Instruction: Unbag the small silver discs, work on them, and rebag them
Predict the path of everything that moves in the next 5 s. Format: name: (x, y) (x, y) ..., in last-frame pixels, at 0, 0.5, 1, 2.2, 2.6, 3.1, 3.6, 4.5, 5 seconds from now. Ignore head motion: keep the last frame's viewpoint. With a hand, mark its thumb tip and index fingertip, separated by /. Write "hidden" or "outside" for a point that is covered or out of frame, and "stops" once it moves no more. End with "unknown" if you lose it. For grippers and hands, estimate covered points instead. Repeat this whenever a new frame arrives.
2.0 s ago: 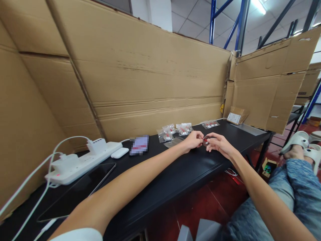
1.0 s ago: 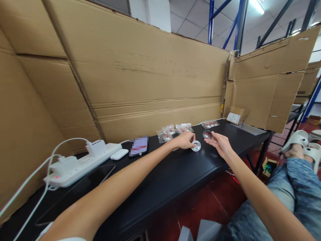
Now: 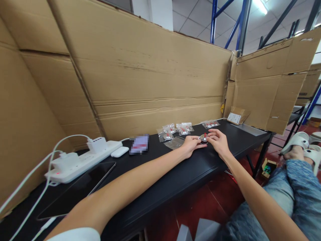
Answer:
small clear plastic bag: (174, 143) (174, 143) (174, 143) (174, 143) (174, 143) (174, 143) (174, 143) (174, 143) (189, 144)
left hand: (203, 141)/(204, 140) (205, 138)/(206, 138) (206, 139)/(207, 137) (203, 133)/(204, 135) (203, 133)/(204, 136) (204, 134)/(206, 137) (203, 132)/(203, 135) (182, 135)/(178, 134) (189, 145)/(187, 142)
right hand: (206, 137)/(209, 131) (206, 140)/(205, 138) (206, 137)/(207, 135) (202, 139)/(204, 134) (203, 139)/(206, 136) (206, 141)/(206, 139) (206, 139)/(207, 139) (208, 140)/(208, 141) (203, 143)/(202, 144)

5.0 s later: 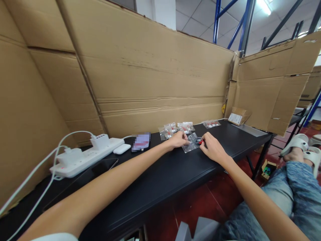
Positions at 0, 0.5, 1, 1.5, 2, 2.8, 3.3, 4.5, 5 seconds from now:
small silver disc with red tab: (200, 141) (206, 139) (205, 138) (202, 140) (201, 141) (196, 142) (196, 143) (204, 149) (205, 149)
small silver disc with red tab: (200, 141) (207, 138) (205, 137) (202, 139) (202, 141) (196, 142) (197, 143) (205, 149) (206, 149)
small clear plastic bag: (191, 143) (196, 139) (196, 139) (196, 144) (198, 143) (198, 140) (200, 140) (204, 147) (205, 147)
left hand: (190, 144)/(188, 141) (195, 134)/(194, 135) (195, 133)/(193, 135) (202, 142)/(202, 136) (203, 142)/(203, 138) (200, 136)/(201, 135) (200, 136)/(201, 137) (201, 139)/(200, 140) (199, 137)/(200, 137)
right hand: (204, 142)/(202, 143) (210, 139)/(210, 139) (209, 140)/(209, 141) (204, 143)/(206, 146) (203, 144)/(203, 146) (208, 135)/(206, 136) (208, 137)/(208, 140) (209, 139)/(209, 137) (209, 136)/(208, 139)

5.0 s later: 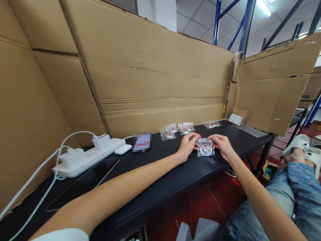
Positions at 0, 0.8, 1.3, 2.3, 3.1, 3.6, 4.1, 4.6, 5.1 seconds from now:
small silver disc with red tab: (206, 149) (205, 153) (205, 151) (205, 127) hidden hidden (205, 126) stops
small silver disc with red tab: (206, 149) (205, 153) (206, 151) (205, 127) hidden hidden (205, 126) stops
small clear plastic bag: (205, 147) (204, 150) (205, 148) (204, 125) stops
left hand: (200, 138)/(201, 137) (203, 141)/(202, 143) (202, 140)/(201, 143) (201, 123)/(202, 123) (201, 122)/(200, 120) (208, 128)/(207, 127) (198, 127)/(198, 124) (190, 143)/(186, 137) (192, 144)/(190, 137)
right hand: (210, 137)/(209, 140) (205, 143)/(206, 145) (207, 140)/(208, 142) (216, 137)/(216, 137) (215, 137)/(215, 138) stops

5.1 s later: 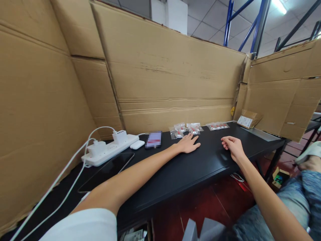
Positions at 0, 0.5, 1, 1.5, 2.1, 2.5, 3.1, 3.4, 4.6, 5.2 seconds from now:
small clear plastic bag: (195, 131) (194, 133) (206, 142) (207, 140) (208, 137) (209, 138) (211, 143) (211, 138) (191, 137) (191, 137)
small silver disc with red tab: hidden hidden (204, 143) (203, 141) (203, 138) (205, 139) (209, 143) (216, 138) (214, 141) (209, 139)
small silver disc with red tab: hidden hidden (205, 143) (204, 141) (203, 138) (205, 139) (209, 143) (217, 138) (215, 142) (216, 143)
left hand: (200, 144)/(197, 137) (201, 144)/(198, 137) (202, 143)/(198, 142) (207, 143)/(204, 137) (206, 138)/(201, 132) (206, 139)/(205, 135) (210, 145)/(209, 141) (201, 135)/(201, 136) (214, 147)/(213, 137) (207, 140)/(210, 141)
right hand: (222, 139)/(221, 140) (222, 139)/(221, 140) (213, 144)/(213, 144) (214, 145)/(214, 146) (217, 138)/(217, 135) (217, 139)/(216, 139) (212, 144)/(213, 147) (219, 138)/(219, 140) (217, 140)/(217, 143) (218, 138)/(219, 144)

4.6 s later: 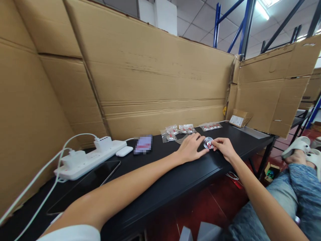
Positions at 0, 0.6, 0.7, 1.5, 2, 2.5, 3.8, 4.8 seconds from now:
small silver disc with red tab: (208, 143) (202, 141) (201, 143) (202, 143) (199, 145) (202, 146) (204, 145) (198, 143)
left hand: (207, 149)/(207, 138) (201, 142)/(203, 143) (198, 141)/(201, 142) (203, 145)/(206, 142) (197, 144)/(199, 142) (202, 144)/(204, 143) (206, 148)/(208, 144) (196, 141)/(197, 142)
right hand: (210, 141)/(211, 144) (211, 140)/(213, 145) (212, 140)/(213, 146) (206, 146)/(205, 147) (213, 141)/(212, 140) (217, 140)/(214, 139) (219, 140)/(219, 139) (218, 141)/(216, 142)

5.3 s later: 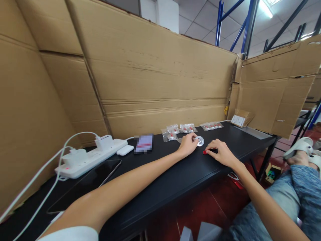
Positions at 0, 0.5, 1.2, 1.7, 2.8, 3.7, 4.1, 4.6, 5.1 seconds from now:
small silver disc with red tab: (211, 146) (211, 145) (203, 141) (205, 142) (205, 142) (206, 142) (210, 146) (210, 147) (209, 148)
right hand: (207, 151)/(205, 153) (209, 142)/(209, 142) (204, 143)/(201, 144) (205, 143)/(203, 144) (201, 145)/(201, 139) (201, 145)/(203, 138) (205, 144)/(204, 139) (210, 144)/(208, 146) (212, 143)/(211, 145)

